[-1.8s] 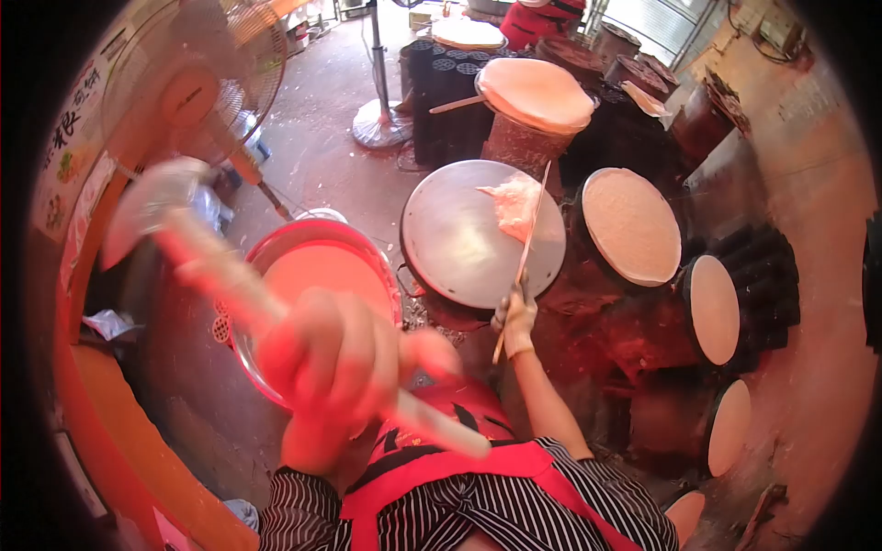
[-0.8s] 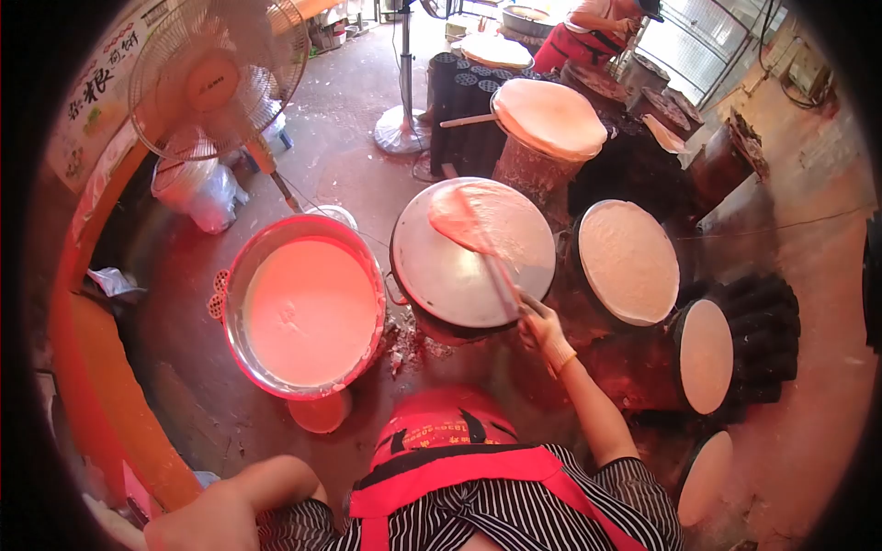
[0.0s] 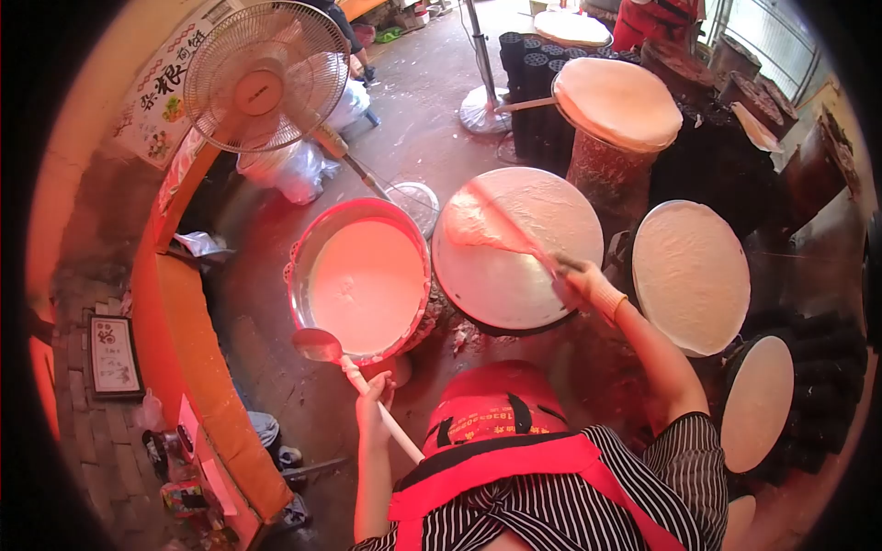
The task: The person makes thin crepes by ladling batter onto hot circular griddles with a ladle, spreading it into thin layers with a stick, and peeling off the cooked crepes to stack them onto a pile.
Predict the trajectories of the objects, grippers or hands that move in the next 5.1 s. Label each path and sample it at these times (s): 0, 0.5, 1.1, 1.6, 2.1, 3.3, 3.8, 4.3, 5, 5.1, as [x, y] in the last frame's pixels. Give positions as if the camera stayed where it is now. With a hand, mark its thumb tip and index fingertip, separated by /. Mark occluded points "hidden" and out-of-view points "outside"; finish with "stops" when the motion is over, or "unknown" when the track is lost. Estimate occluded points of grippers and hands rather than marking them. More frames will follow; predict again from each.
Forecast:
metal ladle with wooden handle: [358, 382] [369, 403] [333, 367] [287, 404] [298, 396] [402, 393] [425, 361] [405, 353] [451, 392] [498, 389]
long flat wooden spreading stick: [526, 244] [530, 279] [516, 341] [425, 259] [445, 325] [573, 328] [524, 330] [518, 358] [622, 289] [640, 304]
left hand: [378, 373]/[385, 369] [393, 401]/[396, 395] [349, 373]/[356, 369] [299, 408]/[306, 405] [309, 404]/[317, 399] [411, 393]/[411, 396] [431, 356]/[430, 364] [413, 342]/[414, 352] [456, 388]/[461, 395] [500, 390]/[507, 398]
right hand: [560, 263]/[555, 252] [585, 313]/[573, 304] [504, 416]/[499, 399] [405, 273]/[409, 271] [441, 330]/[430, 331] [559, 357]/[567, 343] [534, 383]/[539, 365] [517, 388]/[523, 370] [644, 356]/[656, 351] [671, 354]/[680, 344]

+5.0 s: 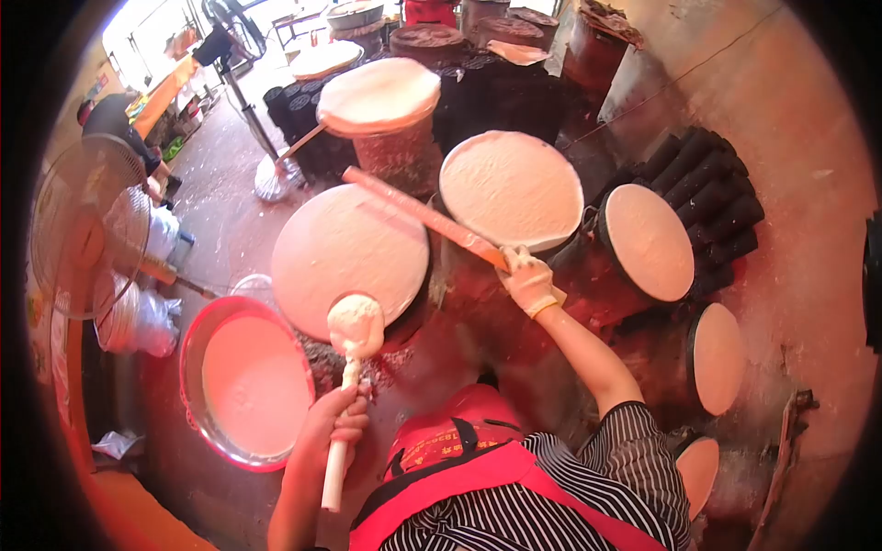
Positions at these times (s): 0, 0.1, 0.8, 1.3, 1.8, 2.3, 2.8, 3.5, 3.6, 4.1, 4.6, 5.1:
metal ladle with wooden handle: [349, 388] [383, 358] [422, 257] [299, 161] [359, 132] [582, 151] [575, 127] [462, 255] [452, 265] [451, 275] [506, 294] [522, 306]
long flat wooden spreading stick: [444, 226] [470, 229] [453, 14] [436, 50] [465, 64] [620, 170] [590, 175] [535, 167] [544, 175] [539, 180] [543, 176] [557, 172]
thin round cooked crepe: [510, 190] [513, 186] [478, 82] [375, 88] [378, 96] stops
left hand: [350, 382]/[359, 386] [385, 357]/[397, 360] [417, 254]/[431, 252] [302, 158]/[310, 160] [366, 126]/[369, 130] [586, 152]/[580, 146] [581, 123]/[572, 122] [489, 263]/[486, 274] [475, 272]/[473, 285] [463, 271]/[474, 288] [518, 284]/[526, 289] [532, 291]/[527, 288]
right hand: [502, 264]/[508, 252] [527, 248]/[528, 235] [483, 18]/[481, 18] [420, 67]/[422, 72] [466, 78]/[456, 88] [651, 214]/[642, 200] [592, 186]/[587, 180] [536, 178]/[533, 174] [554, 189]/[550, 181] [550, 193]/[546, 185] [561, 189]/[552, 183] [583, 183]/[570, 182]

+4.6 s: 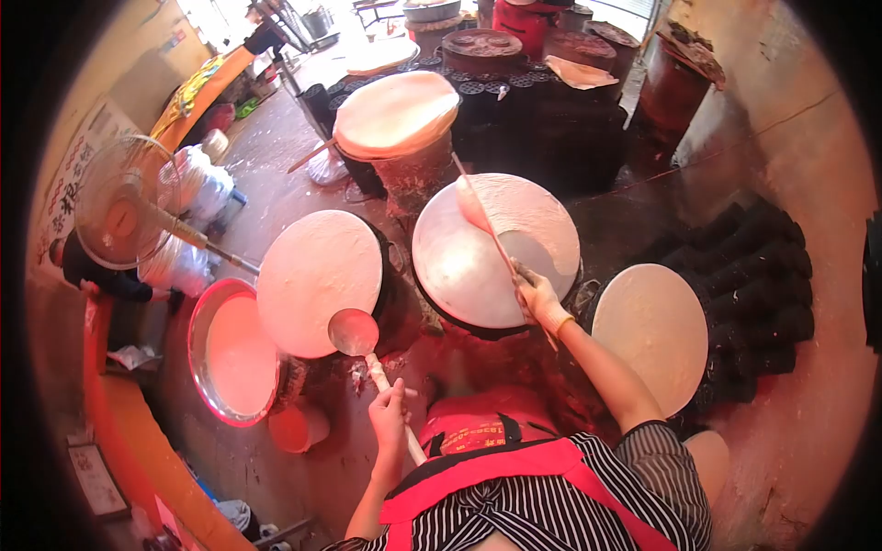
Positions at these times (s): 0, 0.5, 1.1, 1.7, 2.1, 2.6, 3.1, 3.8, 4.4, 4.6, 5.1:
metal ladle with wooden handle: [382, 383] [382, 403] [396, 401] [312, 375] [268, 391] [309, 396] [380, 396] [369, 384] [368, 391] [372, 395] [390, 391]
long flat wooden spreading stick: [502, 251] [513, 253] [513, 300] [489, 361] [408, 321] [451, 352] [547, 289] [504, 296] [495, 296] [534, 292] [494, 311]
left hand: [398, 378]/[411, 383] [400, 392]/[406, 385] [409, 397]/[420, 399] [317, 375]/[335, 383] [277, 397]/[289, 398] [317, 399]/[332, 402] [392, 404]/[407, 404] [374, 384]/[375, 389] [374, 392]/[379, 396] [380, 396]/[383, 398] [403, 392]/[399, 395]
right hand: [518, 272]/[514, 260] [543, 273]/[531, 265] [566, 325]/[555, 315] [470, 395]/[462, 376] [398, 340]/[410, 331] [455, 379]/[460, 364] [553, 324]/[559, 308] [496, 324]/[498, 320] [492, 332]/[502, 319] [525, 331]/[534, 318] [516, 358]/[517, 341]

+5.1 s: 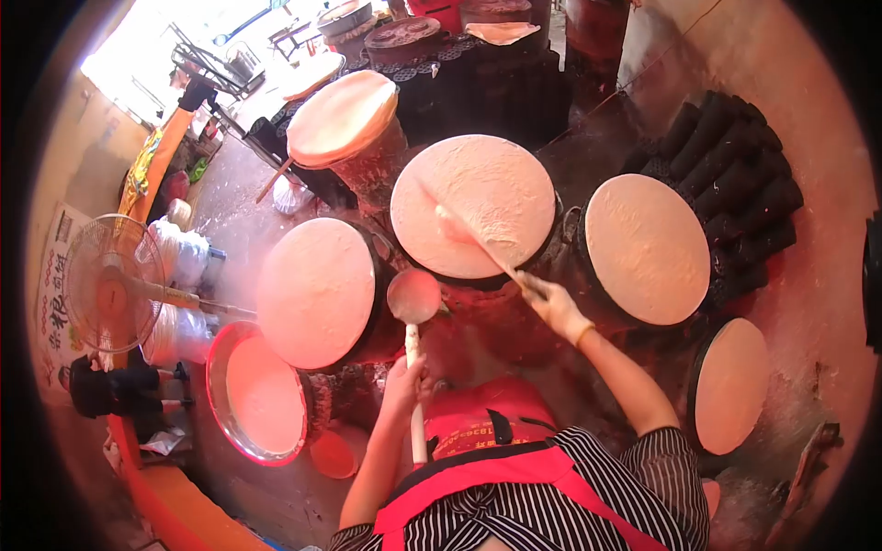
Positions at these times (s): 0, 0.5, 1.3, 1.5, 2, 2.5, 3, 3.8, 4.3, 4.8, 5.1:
metal ladle with wooden handle: [412, 355] [421, 288] [412, 393] [539, 474] [656, 506] [690, 496] outside [258, 484] [269, 413] [196, 426] [128, 453]
long flat wooden spreading stick: [489, 251] [451, 302] [454, 385] [629, 459] [691, 511] hidden outside [297, 415] [234, 390] [225, 417] [165, 416]
thin round cooked crepe: [710, 499] [710, 499] [710, 499] [710, 499] outside hidden outside hidden hidden hidden hidden
left hand: [425, 353]/[422, 357] [432, 279]/[430, 284] [423, 405]/[417, 402] [542, 472]/[545, 479] [658, 506]/[657, 509] [692, 498]/[692, 498] outside [258, 482]/[263, 482] [266, 412]/[271, 412] [189, 420]/[191, 420] [116, 444]/[128, 447]
right hand: [525, 289]/[521, 273] [467, 346]/[468, 331] [448, 430]/[479, 410] [589, 500]/[590, 501] outside unknown

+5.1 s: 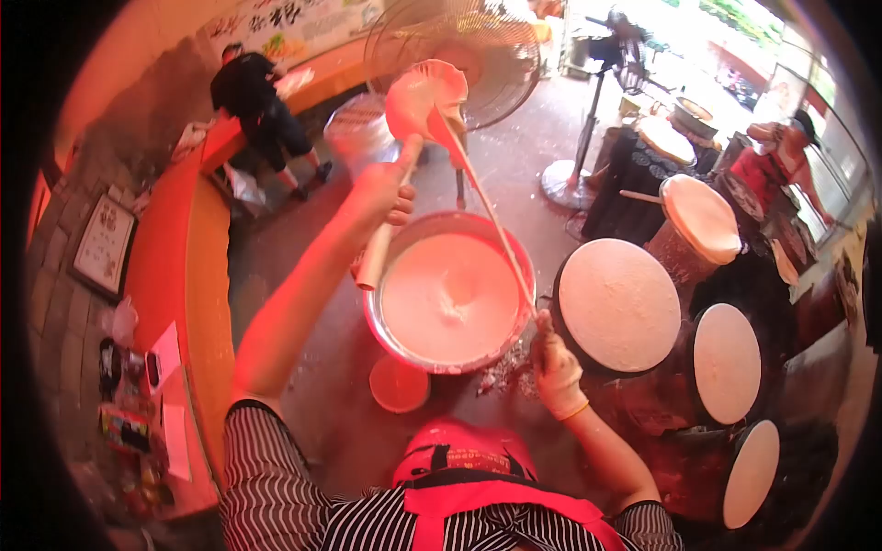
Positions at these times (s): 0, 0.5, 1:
metal ladle with wooden handle: [401, 172] [481, 249] hidden
long flat wooden spreading stick: [496, 227] [574, 320] outside
left hand: [411, 143]/[411, 171] [501, 241]/[487, 256] unknown
right hand: [543, 349]/[548, 309] [543, 420]/[572, 399] outside

